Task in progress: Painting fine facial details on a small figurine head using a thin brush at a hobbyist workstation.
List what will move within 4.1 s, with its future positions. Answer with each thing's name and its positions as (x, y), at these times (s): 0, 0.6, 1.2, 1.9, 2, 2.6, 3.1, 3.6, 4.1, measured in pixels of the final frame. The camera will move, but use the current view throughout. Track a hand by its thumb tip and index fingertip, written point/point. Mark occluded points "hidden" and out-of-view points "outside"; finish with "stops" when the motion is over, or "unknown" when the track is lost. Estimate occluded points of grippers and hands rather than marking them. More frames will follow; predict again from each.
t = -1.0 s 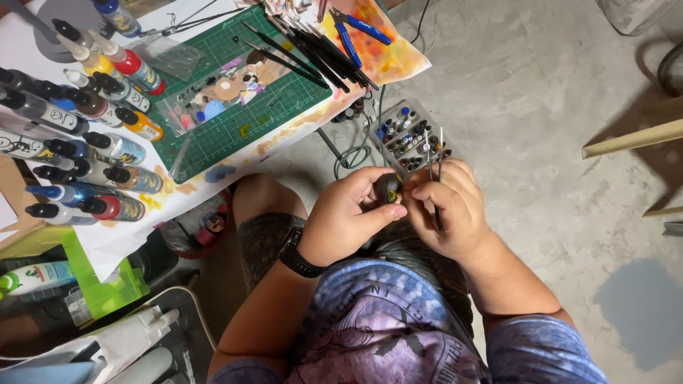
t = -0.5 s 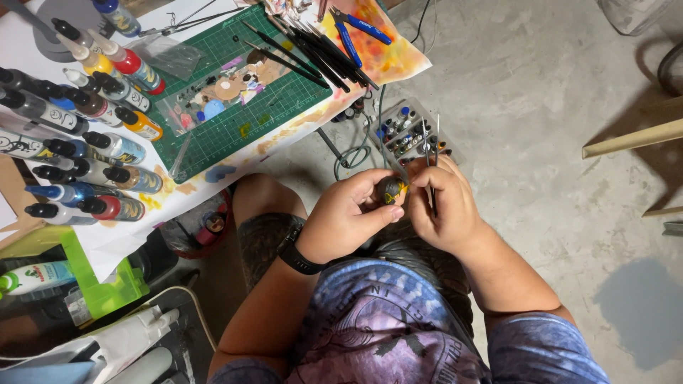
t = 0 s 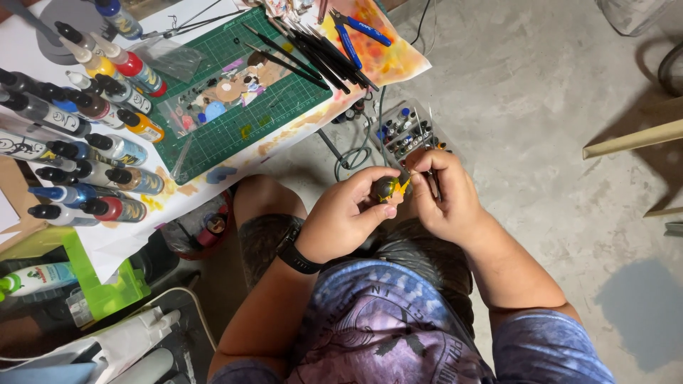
small figurine head: (391, 189) (382, 183) (383, 185) (383, 186) (384, 188) (384, 187) (356, 174) (335, 168) (331, 179)
black metal tweezers: (429, 158) (439, 158) (426, 169) (430, 169) (430, 169) (454, 136) (394, 49) outside (416, 84)
small yellow masking tape scrap: hidden hidden (395, 181) (404, 185) (406, 186) (408, 162) (363, 79) hidden hidden
left hand: (391, 206)/(398, 169) (390, 201)/(389, 163) (387, 199)/(386, 161) (388, 204)/(391, 165) (388, 205)/(394, 166) (383, 201)/(391, 161) (357, 188)/(358, 157) (338, 184)/(335, 150) (336, 193)/(333, 154)
right hand: (414, 173)/(416, 166) (415, 176)/(424, 173) (397, 182)/(413, 179) (408, 181)/(416, 180) (411, 180)/(420, 180) (409, 160)/(434, 166) (371, 68)/(384, 73) (362, 14)/outside (406, 95)/(409, 87)

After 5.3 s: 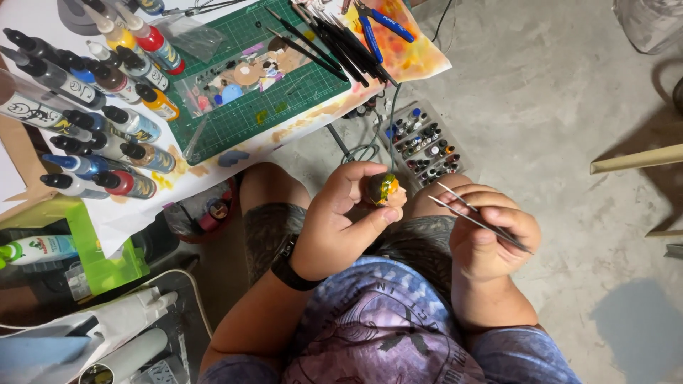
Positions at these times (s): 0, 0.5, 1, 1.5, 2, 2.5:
black metal tweezers: (482, 220) (453, 225) (435, 235) (434, 235) (439, 236) (429, 236)
right hand: (481, 237)/(488, 215) (446, 239)/(458, 226) (426, 247)/(435, 238) (422, 244)/(430, 235) (430, 249)/(441, 237) (422, 246)/(430, 235)

